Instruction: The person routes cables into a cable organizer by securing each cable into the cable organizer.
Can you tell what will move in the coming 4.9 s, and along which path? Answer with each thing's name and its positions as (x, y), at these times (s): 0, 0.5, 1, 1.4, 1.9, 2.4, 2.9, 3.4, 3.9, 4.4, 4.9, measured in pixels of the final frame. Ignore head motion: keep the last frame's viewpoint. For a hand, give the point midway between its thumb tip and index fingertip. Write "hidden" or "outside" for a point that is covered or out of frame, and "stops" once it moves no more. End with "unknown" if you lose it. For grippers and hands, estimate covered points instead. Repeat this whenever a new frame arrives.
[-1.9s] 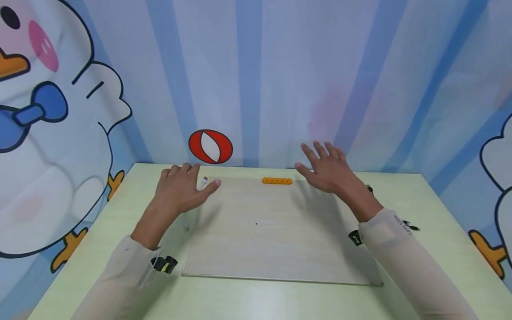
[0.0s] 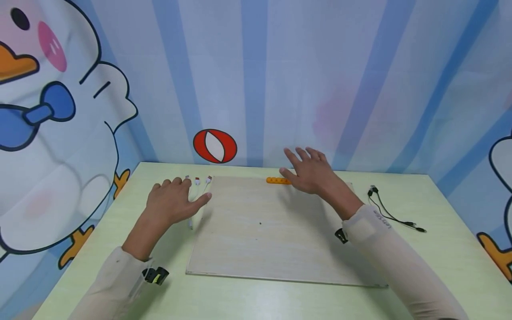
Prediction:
short white USB cable: (202, 193) (202, 193) (202, 193) (202, 193) (202, 193) (202, 193) (202, 193) (202, 193) (188, 207) stops
left hand: (202, 188) (200, 192) (198, 201) (195, 208) (193, 214) stops

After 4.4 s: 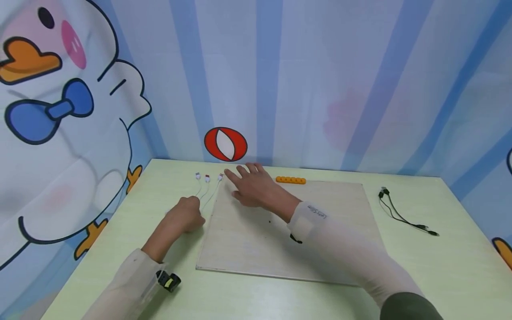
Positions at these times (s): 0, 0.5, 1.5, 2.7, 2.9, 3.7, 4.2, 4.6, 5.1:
right hand: (231, 180) (223, 181) (222, 185) (224, 179) (223, 178) (220, 177) (220, 176) (217, 173) (224, 175)

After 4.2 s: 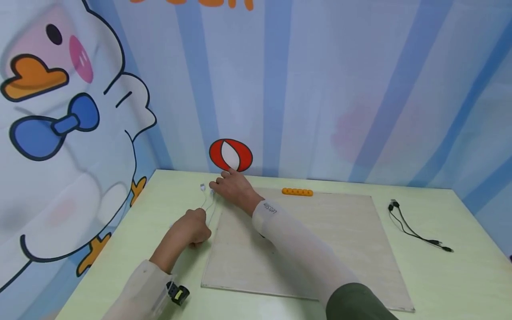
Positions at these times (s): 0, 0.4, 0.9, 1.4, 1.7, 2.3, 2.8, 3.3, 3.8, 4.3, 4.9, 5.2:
short white USB cable: (212, 216) (211, 215) (216, 215) (218, 214) (218, 216) (220, 216) (229, 216) (239, 216) (245, 216) (256, 214) (264, 214) (268, 212)
left hand: (205, 228) (205, 228) (206, 226) (208, 224) (207, 225) (209, 225) (220, 225) (229, 224) (236, 225) (247, 224) (256, 226) (259, 224)
right hand: (225, 186) (222, 184) (229, 185) (233, 181) (235, 182) (238, 188) (247, 189) (255, 188) (260, 187) (268, 187) (275, 185) (279, 184)

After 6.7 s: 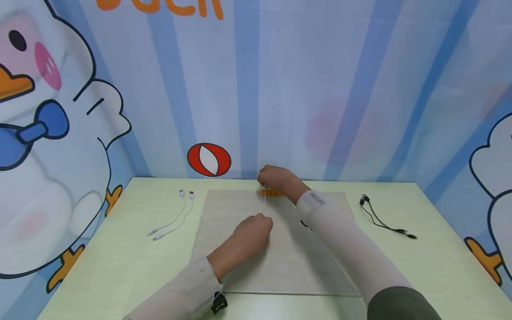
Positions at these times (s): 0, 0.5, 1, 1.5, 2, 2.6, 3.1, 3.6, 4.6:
short white USB cable: (265, 211) (267, 208) (266, 208) (264, 208) (265, 210) (264, 214) (264, 216) (275, 214) (275, 214)
left hand: (263, 227) (269, 227) (272, 226) (272, 228) (270, 229) (266, 233) (263, 232) (254, 232) (227, 221)
right hand: (265, 187) (263, 186) (264, 186) (264, 185) (264, 186) (264, 186) (262, 184) (253, 185) (246, 187)

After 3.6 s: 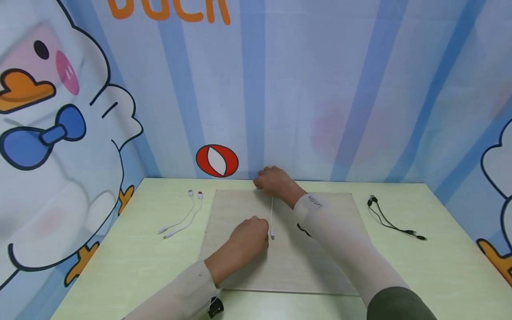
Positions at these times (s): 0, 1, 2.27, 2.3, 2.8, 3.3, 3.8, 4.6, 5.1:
left hand: (261, 232) (234, 221) (200, 224) (199, 224) (192, 225) (188, 228) stops
right hand: (259, 186) (253, 188) (236, 191) (236, 191) (231, 193) (222, 195) (213, 200) (209, 203) (207, 200)

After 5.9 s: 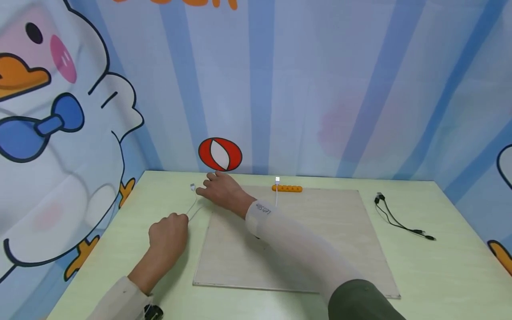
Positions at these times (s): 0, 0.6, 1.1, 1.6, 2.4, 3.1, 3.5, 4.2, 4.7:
short white USB cable: (192, 219) (196, 216) (206, 217) (214, 215) (229, 217) (241, 217) (250, 216) (263, 213) (266, 214)
left hand: (186, 223) (187, 223) (195, 224) (202, 224) (215, 226) (228, 225) (237, 225) (251, 224) (255, 224)
right hand: (212, 190) (220, 185) (228, 187) (234, 186) (246, 188) (255, 186) (261, 187) (270, 186) (272, 185)

